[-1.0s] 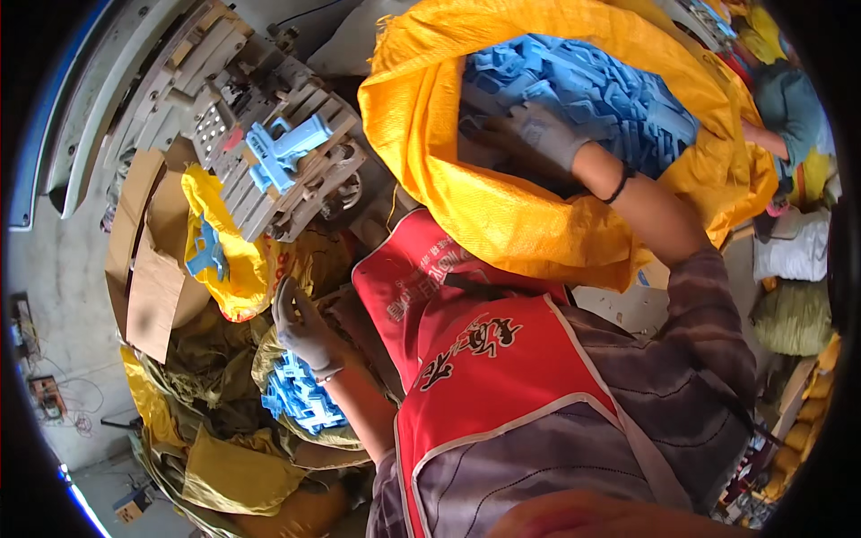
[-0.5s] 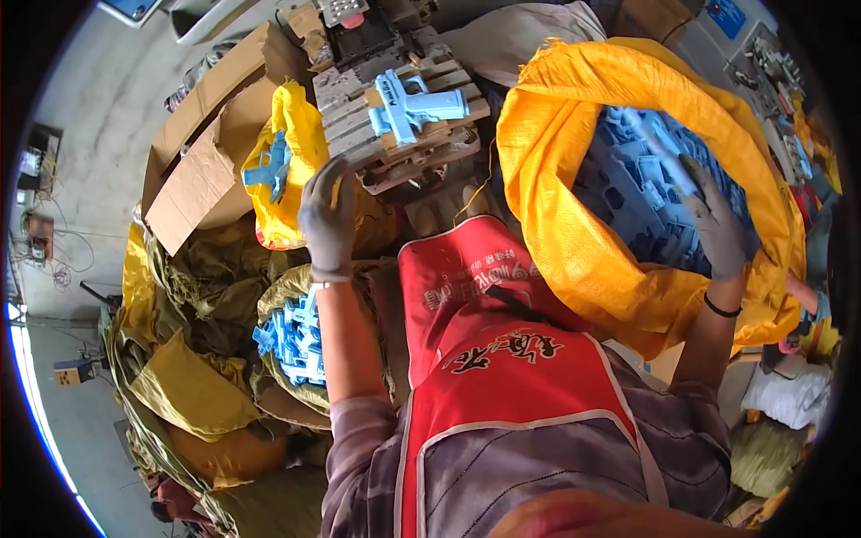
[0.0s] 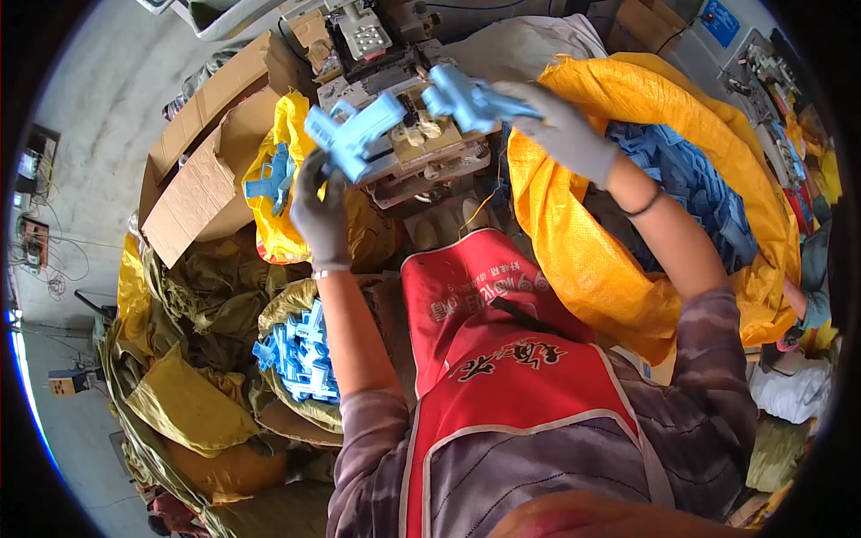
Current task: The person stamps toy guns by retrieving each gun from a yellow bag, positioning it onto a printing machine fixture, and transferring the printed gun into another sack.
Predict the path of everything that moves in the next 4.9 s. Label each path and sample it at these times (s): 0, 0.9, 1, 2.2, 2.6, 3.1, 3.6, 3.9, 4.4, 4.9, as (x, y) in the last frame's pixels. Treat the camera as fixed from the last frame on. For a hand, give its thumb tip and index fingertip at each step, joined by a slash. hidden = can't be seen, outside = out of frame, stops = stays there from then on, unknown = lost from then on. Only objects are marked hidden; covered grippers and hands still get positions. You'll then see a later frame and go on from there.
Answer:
light blue toy gun: (471, 101) (427, 122) (427, 122) (427, 122) (362, 139) (318, 246) hidden hidden hidden hidden
light blue toy gun: hidden hidden hidden (663, 160) (472, 101) (427, 120) stops
light blue toy gun: hidden hidden hidden hidden hidden hidden hidden hidden (650, 212) (629, 144)
left hand: (337, 173)/(325, 159) (307, 310)/(295, 300) (315, 304)/(304, 292) (384, 159)/(372, 136) (346, 178)/(332, 163) (311, 284)/(303, 276) (293, 330)/(284, 322) (333, 282)/(327, 271) (336, 286)/(331, 275) (391, 145)/(383, 122)
right hand: (515, 120)/(499, 87) (627, 213)/(625, 204) (628, 215)/(625, 205) (691, 208)/(685, 170) (520, 120)/(506, 90) (481, 118)/(468, 99) (653, 223)/(650, 194) (614, 197)/(611, 174) (672, 242)/(666, 214) (661, 180)/(655, 144)

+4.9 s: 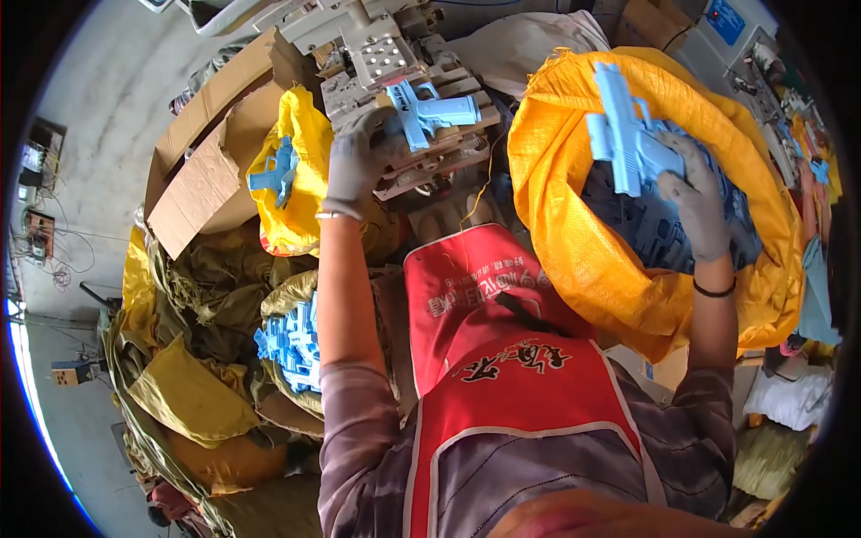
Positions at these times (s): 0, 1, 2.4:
light blue toy gun: (426, 113) (301, 311) hidden
light blue toy gun: (630, 134) (427, 108) (427, 108)
olive green woven sack: (307, 347) (307, 347) (331, 347)
left hand: (392, 135)/(384, 111) (311, 334)/(298, 332) (277, 372)/(273, 376)
right hand: (664, 173)/(657, 137) (593, 118)/(575, 102) (355, 297)/(354, 265)

